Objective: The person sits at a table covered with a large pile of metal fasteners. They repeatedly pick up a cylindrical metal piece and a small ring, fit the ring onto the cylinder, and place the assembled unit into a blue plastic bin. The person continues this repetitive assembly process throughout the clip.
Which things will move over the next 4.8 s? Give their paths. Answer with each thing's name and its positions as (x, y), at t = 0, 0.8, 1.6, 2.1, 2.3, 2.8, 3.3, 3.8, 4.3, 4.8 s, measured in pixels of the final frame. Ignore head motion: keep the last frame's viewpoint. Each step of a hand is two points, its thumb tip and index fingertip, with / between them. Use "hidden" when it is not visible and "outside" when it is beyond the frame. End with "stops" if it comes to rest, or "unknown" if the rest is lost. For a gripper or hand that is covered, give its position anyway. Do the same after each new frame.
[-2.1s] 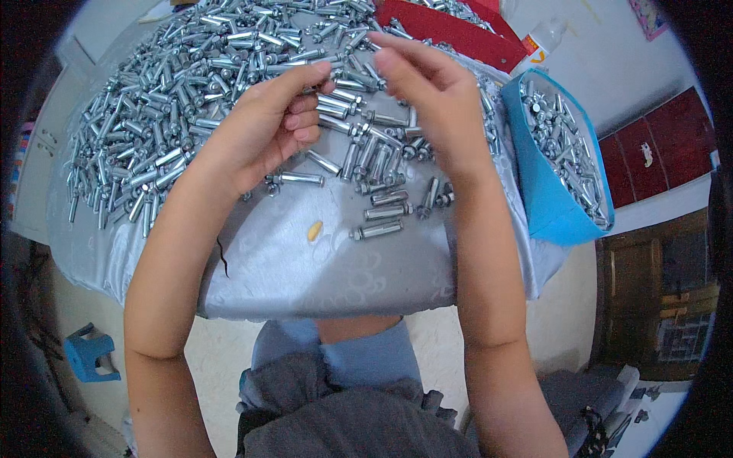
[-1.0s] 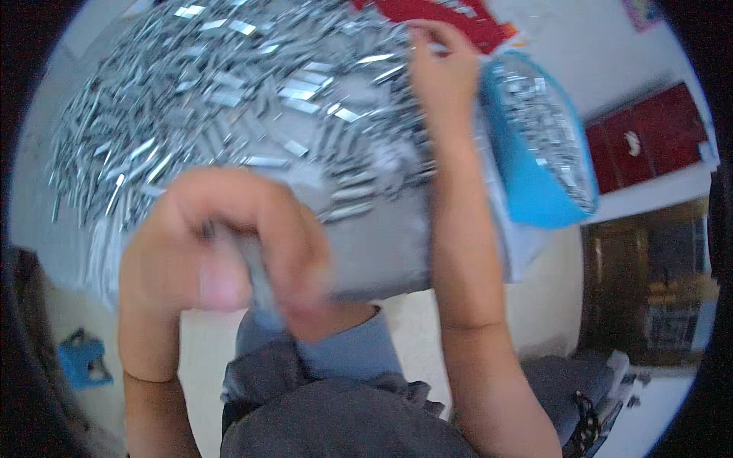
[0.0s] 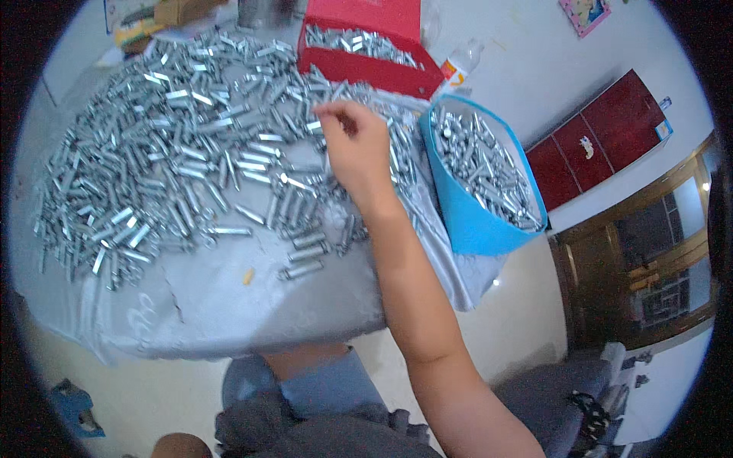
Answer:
steel expansion bolt: hidden hidden hidden (120, 387) (94, 220) (215, 207) hidden hidden hidden hidden
right hand: (324, 119)/(314, 115) (280, 152)/(270, 148) (254, 178)/(246, 176) (229, 254)/(214, 242) (221, 255)/(206, 241) (221, 194)/(215, 176) (295, 268)/(292, 262) outside unknown

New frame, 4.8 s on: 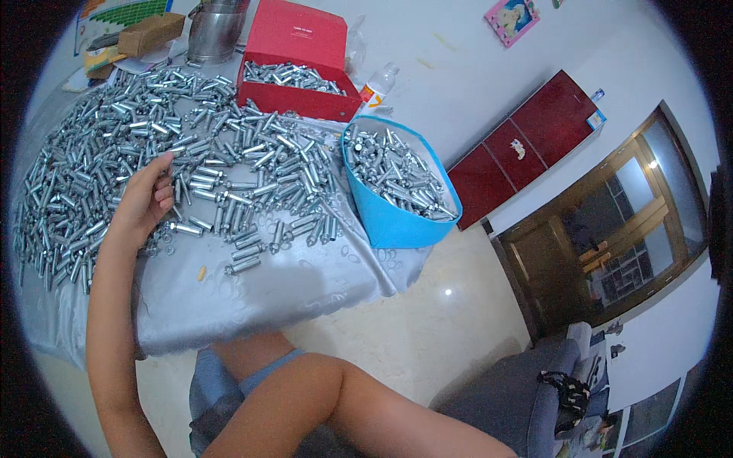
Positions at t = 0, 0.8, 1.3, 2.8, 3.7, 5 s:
steel expansion bolt: hidden hidden hidden (151, 153) (178, 179) (205, 196)
left hand: (168, 155)/(163, 173) (157, 159)/(152, 174) (156, 159)/(151, 174) (147, 144)/(158, 146) (185, 158)/(192, 174) (208, 179)/(206, 197)

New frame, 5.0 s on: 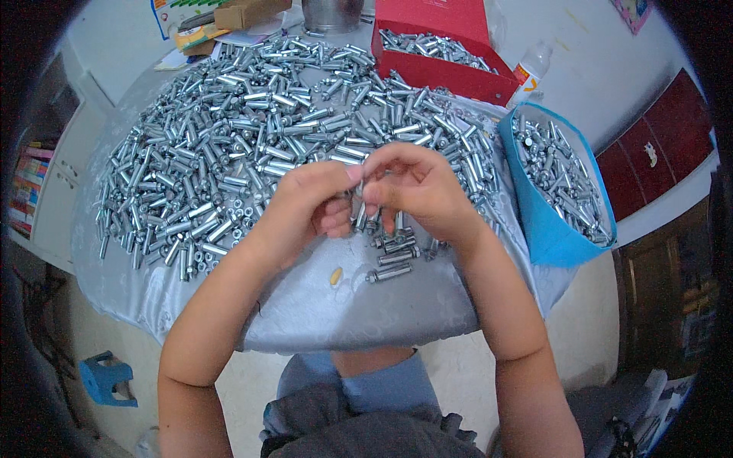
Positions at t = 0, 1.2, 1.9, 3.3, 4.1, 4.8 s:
steel expansion bolt: (350, 190) (345, 175) (342, 179) (343, 164) hidden hidden
steel hex nut: hidden (362, 176) (357, 178) (353, 161) hidden hidden
left hand: (356, 169)/(351, 192) (344, 153)/(345, 164) (343, 155)/(345, 162) (343, 154)/(354, 154) (213, 104)/(266, 103) (317, 181)/(329, 163)
right hand: (369, 194)/(360, 175) (369, 190)/(372, 172) (369, 200)/(370, 167) (454, 110)/(367, 130) (429, 125)/(412, 129) (435, 121)/(425, 125)

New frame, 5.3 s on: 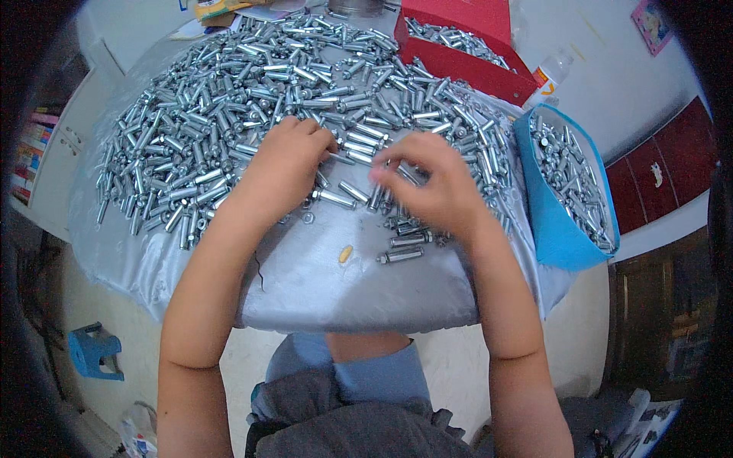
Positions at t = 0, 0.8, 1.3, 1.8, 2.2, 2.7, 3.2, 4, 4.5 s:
steel cylindrical sleeve: (354, 192) (396, 144) (403, 143) (400, 147) (392, 155) (388, 140) (353, 128) (298, 114) (309, 117)
threaded steel bolt: (338, 157) (351, 128) (368, 136) (374, 145) (387, 154) (386, 142) (349, 128) (291, 110) (311, 114)
left hand: (321, 157)/(328, 151) (339, 129)/(345, 122) (344, 137)/(350, 128) (352, 149)/(357, 134) (369, 155)/(369, 134) (375, 136)/(373, 148) (349, 117)/(344, 143) (307, 90)/(320, 111) (316, 96)/(327, 120)
right hand: (384, 175)/(389, 161) (392, 162)/(397, 148) (398, 154)/(400, 137) (397, 159)/(396, 139) (389, 164)/(394, 144) (406, 145)/(403, 135) (388, 158)/(388, 150) (457, 125)/(461, 119) (478, 120)/(500, 124)

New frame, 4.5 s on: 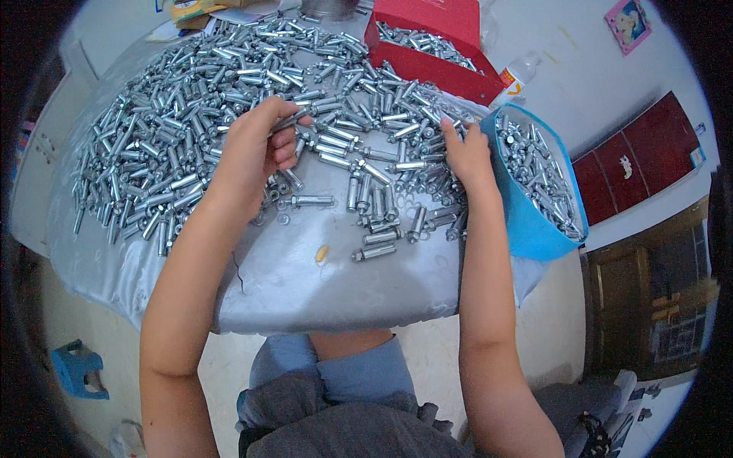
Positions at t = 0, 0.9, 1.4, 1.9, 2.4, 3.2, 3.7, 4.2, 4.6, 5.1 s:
steel cylindrical sleeve: (285, 121) (247, 104) (277, 118) (280, 123) (283, 122) (293, 125) (285, 123) (283, 123) (299, 127) (296, 118)
threaded steel bolt: (291, 118) (251, 100) (283, 114) (287, 120) (289, 119) (299, 122) (291, 120) (289, 124) (304, 123) (302, 114)
left hand: (292, 101)/(301, 124) (247, 88)/(261, 101) (279, 103)/(293, 119) (285, 107)/(295, 124) (287, 106)/(297, 124) (292, 111)/(302, 129) (287, 108)/(296, 127) (285, 107)/(297, 123) (298, 112)/(310, 128) (293, 105)/(307, 122)
right hand: (445, 121)/(467, 124) (292, 101)/(296, 77) (405, 153)/(414, 134) (431, 170)/(434, 147) (456, 152)/(455, 135) (334, 206)/(352, 141) (372, 168)/(386, 130) (421, 102)/(432, 96) (423, 89)/(443, 92) (425, 88)/(441, 91)

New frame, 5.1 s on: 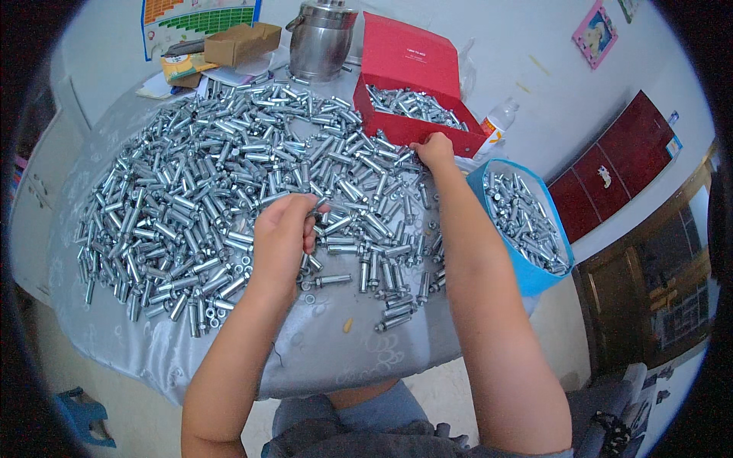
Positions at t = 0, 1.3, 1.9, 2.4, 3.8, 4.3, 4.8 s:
steel cylindrical sleeve: (314, 207) hidden hidden (330, 253) hidden hidden hidden
threaded steel bolt: (318, 204) hidden (342, 239) (335, 251) hidden (353, 233) (356, 242)
small metal washer: hidden (374, 206) (353, 236) (346, 250) hidden hidden hidden
left hand: (311, 196)/(323, 211) (328, 213)/(332, 226) (336, 232)/(341, 242) (335, 232)/(333, 249) (339, 224)/(345, 236) (346, 229)/(353, 238) (351, 233)/(354, 240)
right hand: (413, 146)/(428, 147) (381, 214)/(374, 202) (360, 241)/(355, 232) (356, 255)/(356, 243) (406, 207)/(406, 200) (399, 203)/(396, 201) (365, 243)/(362, 243)

